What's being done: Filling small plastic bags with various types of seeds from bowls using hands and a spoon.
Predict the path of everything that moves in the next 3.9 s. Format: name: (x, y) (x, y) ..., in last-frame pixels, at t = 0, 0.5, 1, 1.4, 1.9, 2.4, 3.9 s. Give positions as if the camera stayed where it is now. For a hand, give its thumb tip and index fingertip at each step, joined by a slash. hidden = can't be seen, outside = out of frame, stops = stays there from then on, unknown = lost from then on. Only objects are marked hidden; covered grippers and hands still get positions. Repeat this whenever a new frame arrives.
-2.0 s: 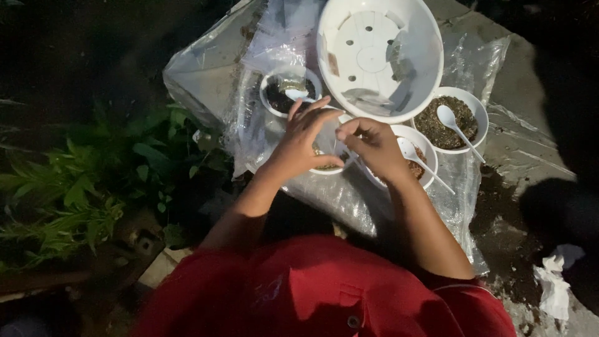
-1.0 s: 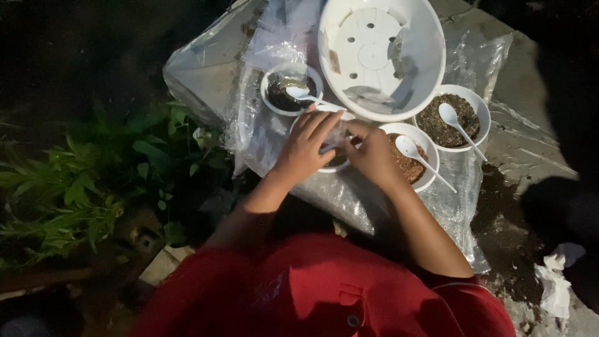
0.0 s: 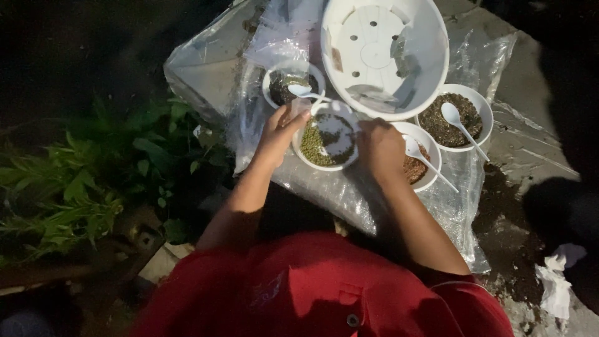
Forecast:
small clear plastic bag: (299, 109) (297, 108) (298, 110) (300, 124) (321, 135) (301, 109) (316, 112)
white plastic spoon: (352, 127) (331, 134) (325, 148) (337, 136) (338, 136) (351, 116) (344, 146)
left hand: (310, 113)/(298, 104) (309, 110)/(294, 101) (312, 112)/(295, 103) (309, 136)/(300, 102) (333, 141)/(327, 107) (320, 119)/(310, 96) (285, 109)/(320, 86)
right hand: (361, 136)/(362, 132) (345, 151)/(343, 149) (335, 157)/(332, 155) (354, 143)/(348, 139) (350, 141)/(344, 134) (364, 126)/(360, 119) (341, 131)/(337, 129)

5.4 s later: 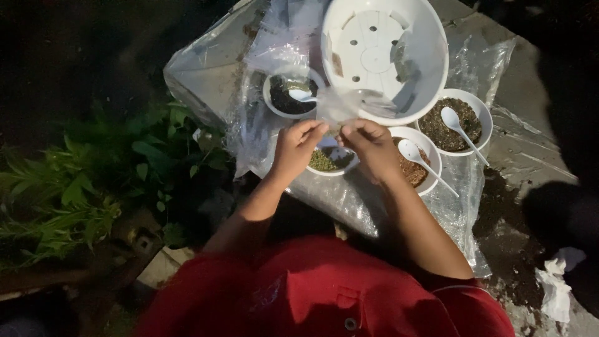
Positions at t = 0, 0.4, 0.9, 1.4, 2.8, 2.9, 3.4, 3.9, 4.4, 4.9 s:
small clear plastic bag: (337, 110) (345, 124) (332, 130) (328, 133) (300, 65) (300, 66) stops
left hand: (326, 125)/(327, 125) (330, 130)/(331, 127) (326, 137)/(328, 130) (335, 141)/(336, 140) (294, 67)/(294, 53) (296, 73)/(291, 51) (298, 51)/(289, 26) (302, 45)/(298, 23) (308, 42)/(305, 37) (293, 35)/(300, 31)
right hand: (342, 127)/(340, 131) (337, 135)/(338, 134) (338, 133)/(337, 130) (337, 136)/(336, 133) (335, 140)/(331, 129) (335, 142)/(331, 131) stops

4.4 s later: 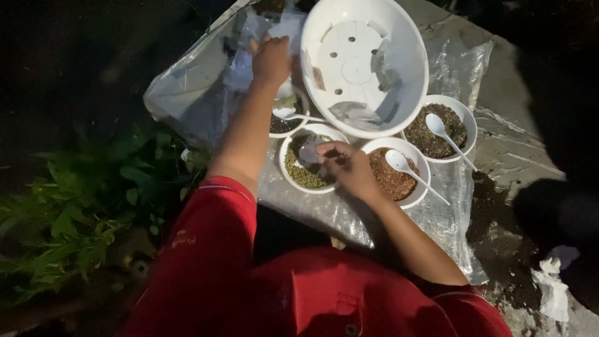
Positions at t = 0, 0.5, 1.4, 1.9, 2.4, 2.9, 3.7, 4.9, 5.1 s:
small clear plastic bag: hidden hidden (314, 136) (295, 144) (307, 152) (310, 151) (306, 162) (261, 132) (251, 130)
left hand: (289, 56)/(286, 52) (273, 53)/(280, 49) (316, 150)/(316, 154) (316, 155)/(312, 156) (320, 166)/(315, 164) (321, 166)/(320, 159) (319, 175)/(319, 141) (275, 136)/(255, 118) (263, 131)/(243, 117)

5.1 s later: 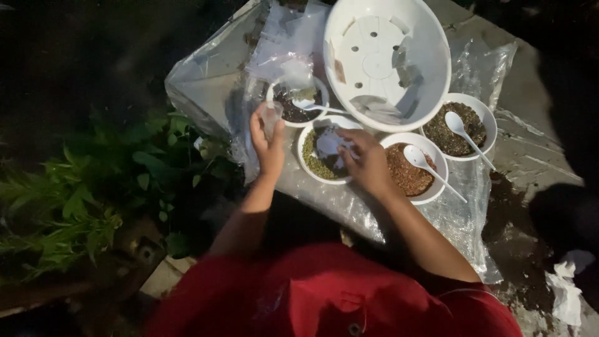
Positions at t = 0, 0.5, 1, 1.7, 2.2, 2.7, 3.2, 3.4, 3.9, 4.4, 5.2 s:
small clear plastic bag: (271, 119) (277, 120) (277, 121) (275, 120) (276, 120) (276, 120) (275, 118) (278, 117) (293, 105) (305, 102) (279, 98)
white plastic spoon: (316, 107) (317, 107) (314, 109) (307, 107) (303, 108) (303, 113) (307, 108) (310, 106) (323, 93) (323, 97) (323, 109)
left hand: (283, 120)/(263, 106) (291, 127)/(265, 105) (291, 129)/(266, 106) (289, 128)/(264, 107) (289, 130)/(265, 106) (289, 130)/(264, 106) (290, 126)/(262, 104) (293, 125)/(266, 101) (307, 113)/(284, 88) (305, 115)/(297, 81) (271, 91)/(279, 79)
right hand: (340, 149)/(337, 133) (328, 127)/(321, 111) (329, 125)/(326, 115) (320, 116)/(314, 112) (318, 121)/(308, 114) (313, 119)/(308, 118) (321, 115)/(311, 109) (326, 114)/(313, 108) (337, 103)/(330, 93) (333, 105)/(328, 93) (335, 118)/(329, 107)

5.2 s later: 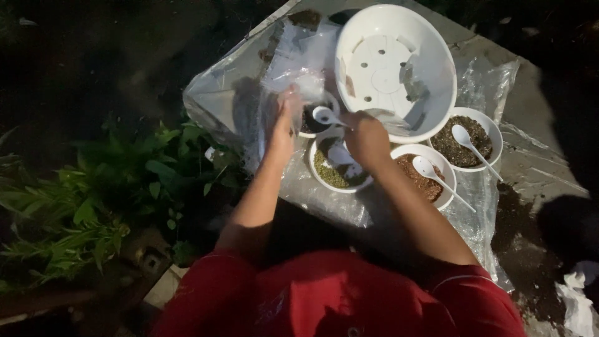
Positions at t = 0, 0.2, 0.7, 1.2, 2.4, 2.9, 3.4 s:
small clear plastic bag: (293, 109) (296, 112) (315, 120) (340, 113) (341, 115) (343, 119) (343, 131)
white plastic spoon: (334, 120) (329, 121) (324, 121) (318, 120) stops
left hand: (286, 102)/(293, 91) (279, 101)/(302, 90) (289, 106)/(320, 90) (349, 142)/(342, 124) (342, 136)/(338, 134) (347, 141)/(338, 129) (338, 136)/(340, 137)
right hand: (346, 128)/(340, 118) (343, 129)/(337, 124) (340, 133)/(334, 129) (356, 128)/(356, 126) (358, 139)/(353, 129) (352, 138)/(352, 137) (356, 140)/(350, 138)

